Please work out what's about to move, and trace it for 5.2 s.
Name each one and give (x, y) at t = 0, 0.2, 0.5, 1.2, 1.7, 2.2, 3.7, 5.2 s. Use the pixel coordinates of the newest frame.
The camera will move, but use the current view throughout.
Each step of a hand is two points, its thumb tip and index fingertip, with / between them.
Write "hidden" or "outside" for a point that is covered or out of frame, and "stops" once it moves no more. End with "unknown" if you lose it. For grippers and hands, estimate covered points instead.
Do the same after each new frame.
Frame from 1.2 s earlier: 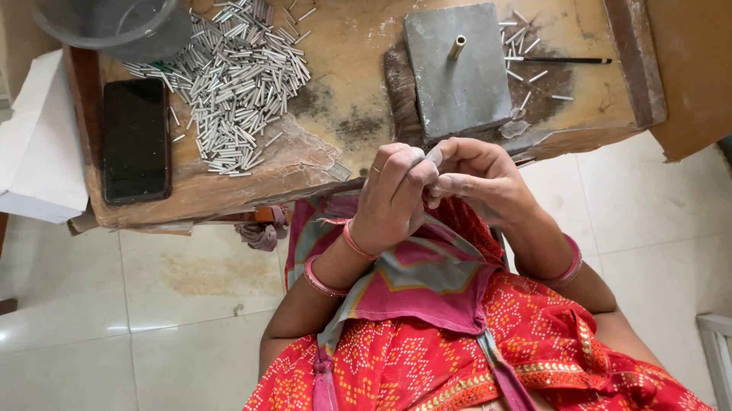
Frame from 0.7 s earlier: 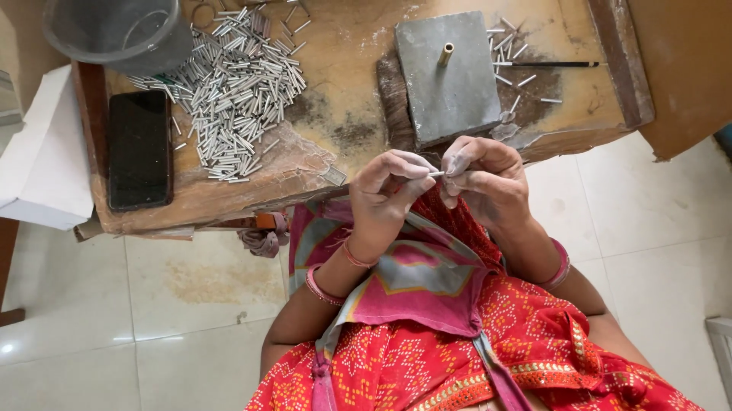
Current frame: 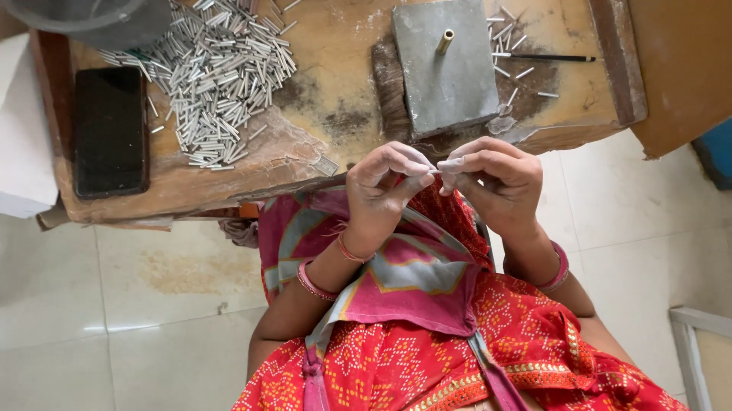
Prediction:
small silver metal tube: (435, 171) (435, 176) (434, 176) (437, 179) (443, 158) hidden hidden hidden
left hand: (430, 177)/(421, 174) (431, 180)/(421, 176) (428, 182)/(418, 176) (432, 183)/(423, 182) (440, 161)/(433, 172) (400, 83)/(389, 51) (398, 117)/(396, 102) (331, 119)/(334, 115)
right hand: (450, 174)/(448, 164) (446, 176)/(445, 168) (436, 186)/(444, 159) (443, 179)/(453, 172) (445, 164)/(455, 159) (532, 81)/(543, 73) (428, 107)/(433, 97) (443, 150)/(452, 144)

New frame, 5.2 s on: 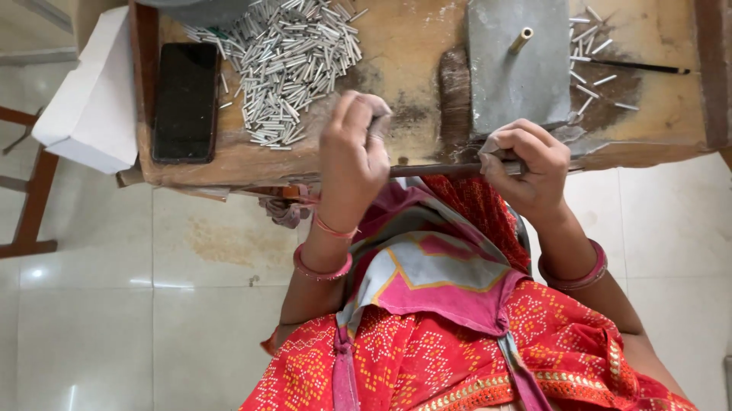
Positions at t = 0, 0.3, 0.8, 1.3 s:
left hand: (375, 117)/(379, 113) (480, 151)/(481, 143) (482, 171)/(491, 157) (482, 171)/(472, 164)
right hand: (485, 152)/(495, 147) (505, 147)/(495, 146) (510, 171)/(502, 152) (513, 173)/(514, 167)

